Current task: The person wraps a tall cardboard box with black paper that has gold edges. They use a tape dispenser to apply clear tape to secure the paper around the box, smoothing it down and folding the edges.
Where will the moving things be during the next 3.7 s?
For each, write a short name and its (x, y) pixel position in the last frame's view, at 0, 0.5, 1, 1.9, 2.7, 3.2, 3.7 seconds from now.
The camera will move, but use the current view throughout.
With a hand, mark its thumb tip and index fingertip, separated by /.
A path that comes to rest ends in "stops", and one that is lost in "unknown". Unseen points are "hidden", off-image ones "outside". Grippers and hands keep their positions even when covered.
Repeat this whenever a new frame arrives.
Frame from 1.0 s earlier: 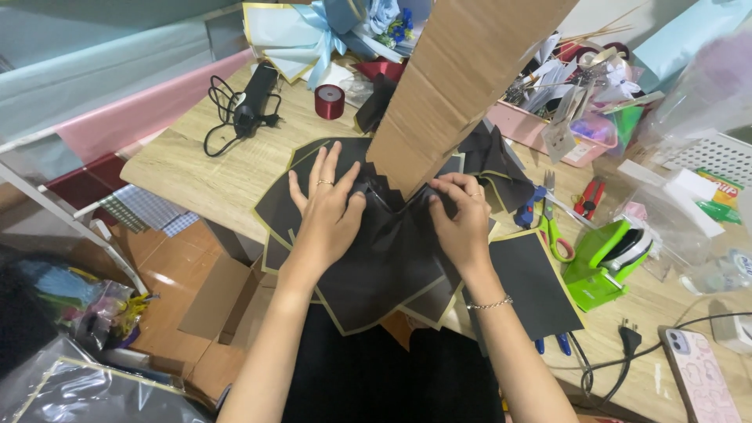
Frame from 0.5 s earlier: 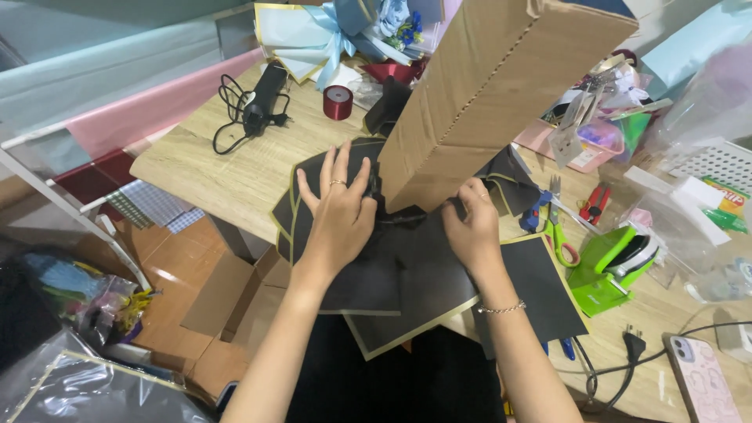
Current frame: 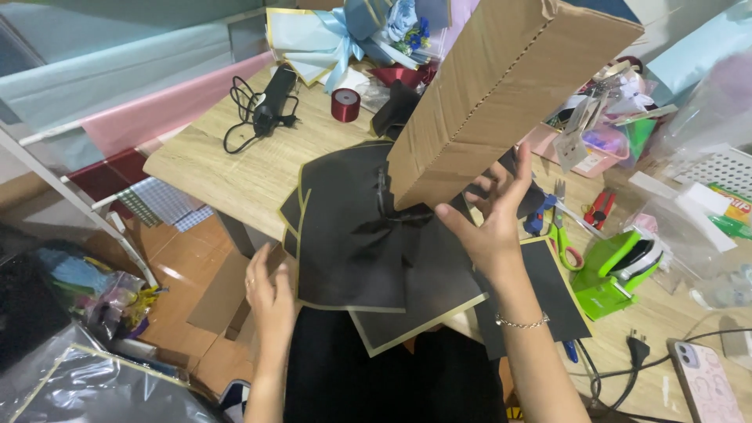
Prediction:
tall cardboard box: (488, 103) (474, 110) (472, 117) (488, 99) (468, 103) (475, 119) (491, 134)
gathered black wrapping paper with gold edges: (385, 253) (371, 258) (377, 268) (380, 269) (400, 271) (422, 268) (423, 261)
left hand: (283, 268)/(269, 245) (293, 293)/(293, 300) (266, 304)/(263, 288) (472, 157)/(422, 63) (474, 140)/(411, 66) (455, 180)/(409, 110) (390, 288)/(371, 243)
right hand: (436, 206)/(526, 147) (407, 159)/(530, 124) (461, 198)/(531, 172) (402, 226)/(423, 220) (428, 235)/(436, 224) (451, 297)/(455, 285) (485, 359)/(496, 330)

